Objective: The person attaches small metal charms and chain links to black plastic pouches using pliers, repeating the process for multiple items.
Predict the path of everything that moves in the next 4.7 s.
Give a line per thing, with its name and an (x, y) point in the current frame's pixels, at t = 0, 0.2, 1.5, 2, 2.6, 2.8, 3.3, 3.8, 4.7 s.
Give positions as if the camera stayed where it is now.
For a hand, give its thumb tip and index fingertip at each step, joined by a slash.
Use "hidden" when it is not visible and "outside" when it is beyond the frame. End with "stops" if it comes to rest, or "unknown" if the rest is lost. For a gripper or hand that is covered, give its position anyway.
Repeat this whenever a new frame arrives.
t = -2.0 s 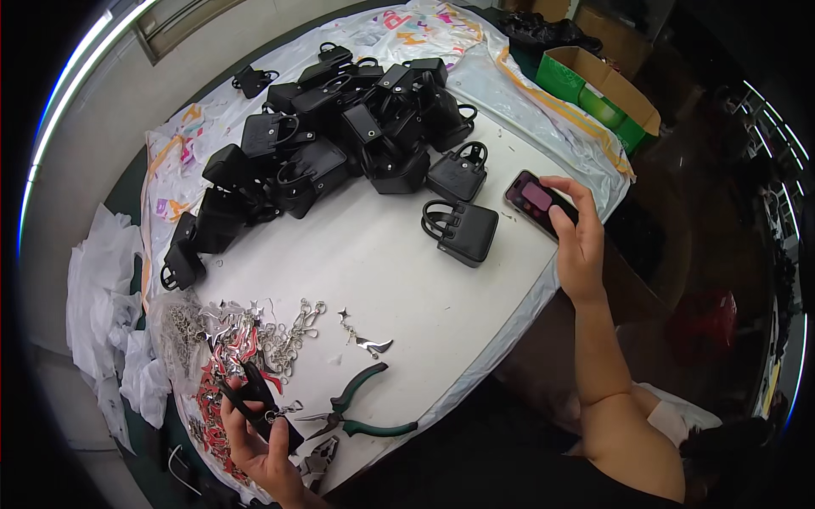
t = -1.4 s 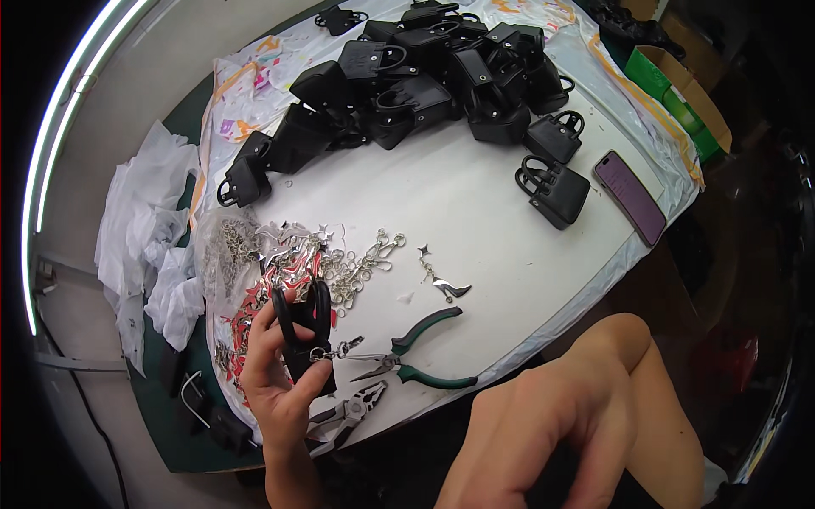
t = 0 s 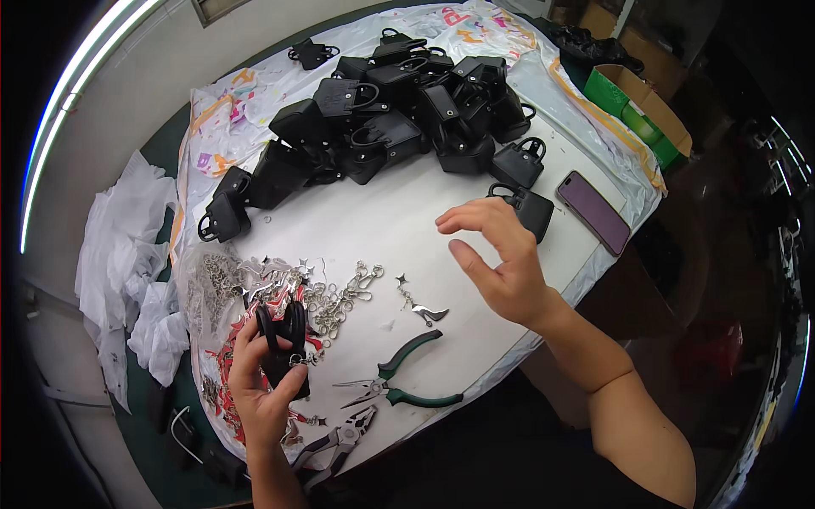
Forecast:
black mini handbag pouch: (285, 352) (278, 357) (292, 353) (298, 349) (301, 347) (303, 348) (303, 349) (300, 349) (294, 345)
left hand: (300, 374)/(281, 345) (299, 376)/(279, 349) (316, 371)/(296, 337) (331, 377)/(301, 326) (332, 374)/(294, 326) (334, 373)/(295, 326) (334, 373)/(296, 324) (338, 372)/(296, 329) (325, 368)/(278, 324)
right hand: (453, 247)/(448, 233) (417, 276)/(407, 265) (328, 374)/(303, 355) (329, 358)/(311, 345) (327, 351)/(310, 340) (327, 351)/(310, 340) (323, 354)/(313, 339) (320, 352)/(308, 338) (326, 351)/(317, 338)

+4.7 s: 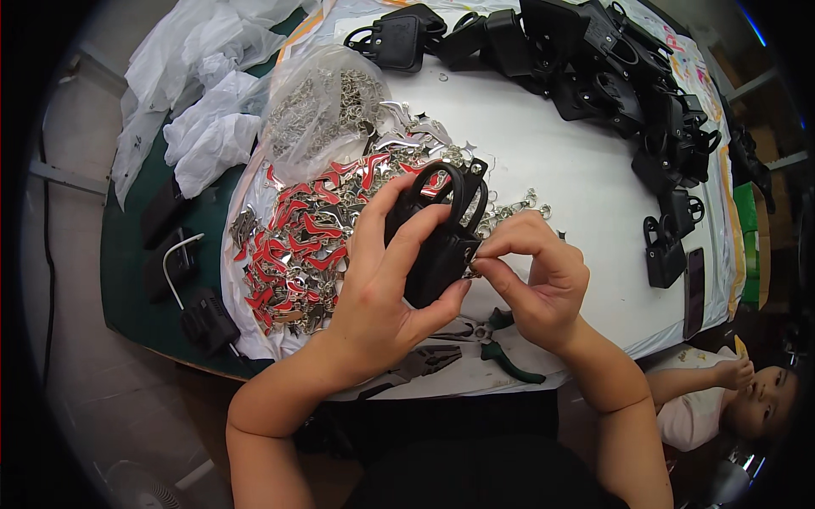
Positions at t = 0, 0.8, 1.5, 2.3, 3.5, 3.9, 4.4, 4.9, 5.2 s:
black mini handbag pouch: (436, 238) (432, 237) (438, 244) (439, 247) (441, 258) (421, 243) (418, 275) (432, 325) (458, 341)
gray-handled combination pliers: (410, 366) (410, 366) (410, 366) (410, 366) (410, 366) (410, 366) (410, 366) (410, 366) (390, 356)
left hand: (447, 283)/(438, 203) (446, 280)/(441, 212) (446, 287)/(452, 222) (454, 295)/(443, 221) (458, 310)/(446, 237) (442, 282)/(448, 261) (443, 304)/(453, 295) (450, 367)/(385, 331) (392, 376)/(366, 368)
right hand: (473, 268)/(481, 251) (468, 262)/(472, 237) (466, 271)/(483, 249) (460, 274)/(476, 252) (468, 287)/(483, 263) (468, 276)/(485, 262) (470, 301)/(490, 290) (460, 325)/(475, 320) (486, 341)/(499, 337)

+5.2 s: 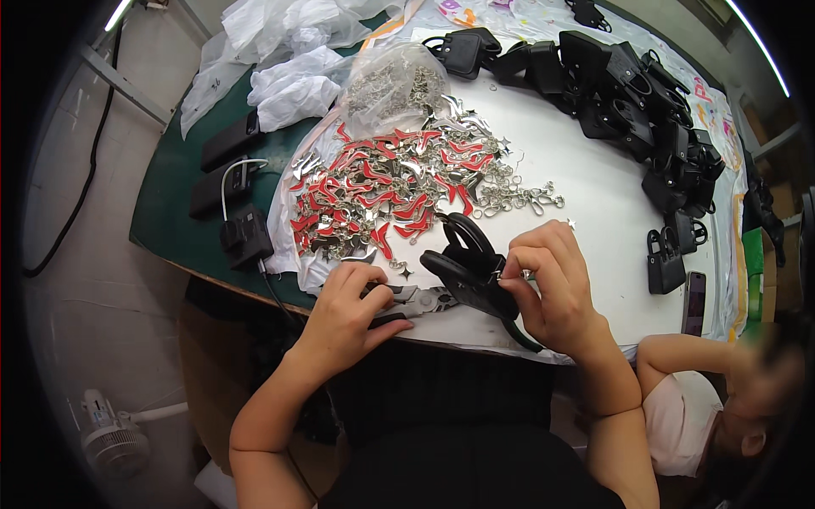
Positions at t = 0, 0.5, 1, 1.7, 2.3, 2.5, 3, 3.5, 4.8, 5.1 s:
black mini handbag pouch: (474, 271) (468, 303) (445, 320) (448, 312) (428, 321) (425, 322) (429, 323) (434, 328) (475, 288) (454, 300)
gray-handled combination pliers: (405, 303) (348, 309) (369, 322) (349, 311) (337, 319) (335, 320) (341, 319) (342, 317) (374, 298) (329, 279)
green-handled needle-nose pliers: (516, 328) (516, 328) (516, 328) (505, 288) (525, 352) (528, 354) (530, 356) (529, 356) (571, 326) (545, 335)
left hand: (402, 324)/(381, 306) (345, 334)/(320, 309) (322, 344)/(313, 318) (317, 333)/(313, 302) (309, 325)/(319, 281) (307, 325)/(315, 282) (306, 323)/(317, 274) (311, 325)/(322, 267) (379, 320)/(362, 282) (479, 367)/(422, 227)
right hand: (497, 280)/(510, 268) (488, 325)/(499, 313) (465, 341)/(478, 329) (510, 333)/(531, 263) (515, 382)/(543, 312) (516, 382)/(548, 314) (514, 393)/(538, 326) (517, 393)/(533, 335) (552, 357)/(585, 303) (529, 367)/(560, 307)

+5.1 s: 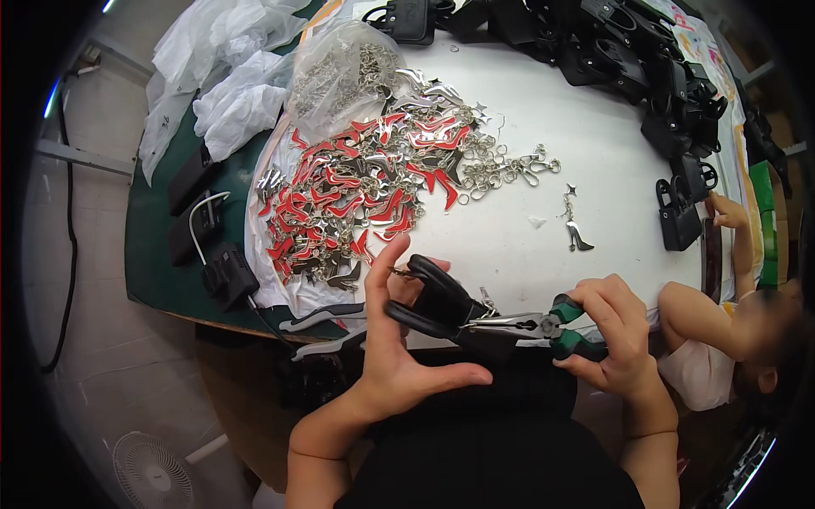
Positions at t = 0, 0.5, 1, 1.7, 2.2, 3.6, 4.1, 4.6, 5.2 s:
black mini handbag pouch: (451, 309) (458, 315) (437, 301) (436, 313) (430, 306) (425, 318) (455, 301) (465, 313) (464, 325)
gray-handled combination pliers: (334, 330) (334, 330) (334, 330) (334, 330) (334, 330) (334, 330) (354, 322) (326, 342) (365, 342)
green-handled needle-nose pliers: (558, 326) (573, 341) (616, 242) (626, 220) (599, 303) (575, 331) (590, 321) (588, 334) (586, 341)
left hand: (490, 377)/(400, 235) (497, 370)/(423, 240) (478, 361)/(395, 213) (479, 400)/(403, 224) (480, 354)/(384, 238) (474, 354)/(385, 273) (367, 346)/(343, 329) (318, 358)/(290, 336) (321, 372)/(304, 344)
right hand: (545, 362)/(571, 294) (547, 371)/(585, 302) (607, 271)/(627, 231) (621, 235)/(635, 211) (580, 347)/(607, 260) (559, 365)/(589, 288) (573, 361)/(599, 285) (574, 376)/(607, 298) (574, 377)/(604, 305)

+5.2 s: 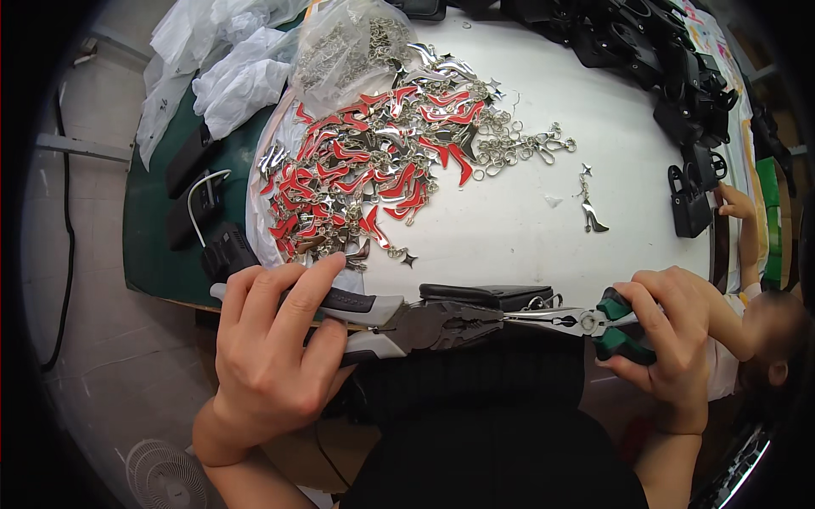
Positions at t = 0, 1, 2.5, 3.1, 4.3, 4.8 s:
black mini handbag pouch: (484, 305) (481, 299) (487, 310) (486, 310) (496, 293) (475, 324)
gray-handled combination pliers: (376, 326) (365, 330) (375, 338) (376, 335) (351, 294) (383, 282)
green-handled needle-nose pliers: (605, 323) (600, 327) (594, 336) (590, 339) (619, 309) (607, 328)
left hand: (329, 358)/(310, 328) (321, 347)/(293, 333) (320, 355)/(307, 341) (314, 348)/(301, 335) (365, 319)/(334, 305) (487, 355)/(463, 268)
right hand: (592, 361)/(624, 287) (587, 363)/(615, 290) (583, 372)/(609, 302) (578, 377)/(601, 308) (611, 349)/(623, 291) (600, 370)/(614, 301)

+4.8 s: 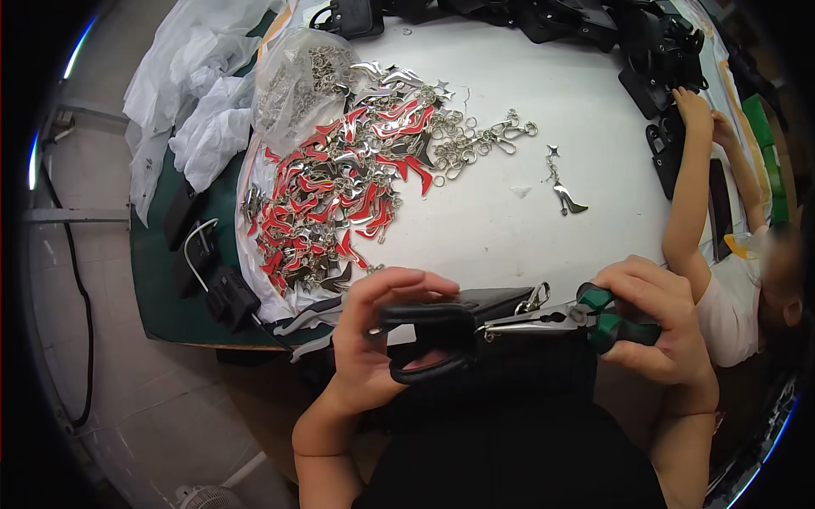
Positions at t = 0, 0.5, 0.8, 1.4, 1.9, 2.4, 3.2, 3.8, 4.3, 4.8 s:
black mini handbag pouch: (448, 331) (467, 284) (467, 284) (467, 284) (467, 284) (467, 284) (467, 284) (467, 284) (467, 284) (460, 287)
green-handled needle-nose pliers: (591, 317) (601, 140) stops
metal charm with star and chain: hidden hidden hidden hidden hidden (408, 148) (434, 186) (452, 197) (452, 204) (462, 279)
small silver jump ring: hidden hidden hidden (460, 169) (491, 141) (492, 163) (460, 187) (469, 189) (463, 194) (464, 274)
left hand: (464, 360)/(427, 279) (476, 327)/(492, 268) outside outside (432, 160)/(413, 143) (403, 150)/(402, 141) (427, 191)/(430, 186) (437, 210)/(440, 201) (431, 226)/(436, 213) (458, 310)/(424, 274)
right hand: (593, 360)/(598, 286) (599, 159)/(621, 127) (563, 165)/(556, 148) (467, 166)/(472, 159) (499, 141)/(505, 136) (498, 161)/(501, 158) (475, 184)/(465, 175) (484, 175)/(481, 171) (472, 197)/(469, 187) (470, 276)/(466, 270)

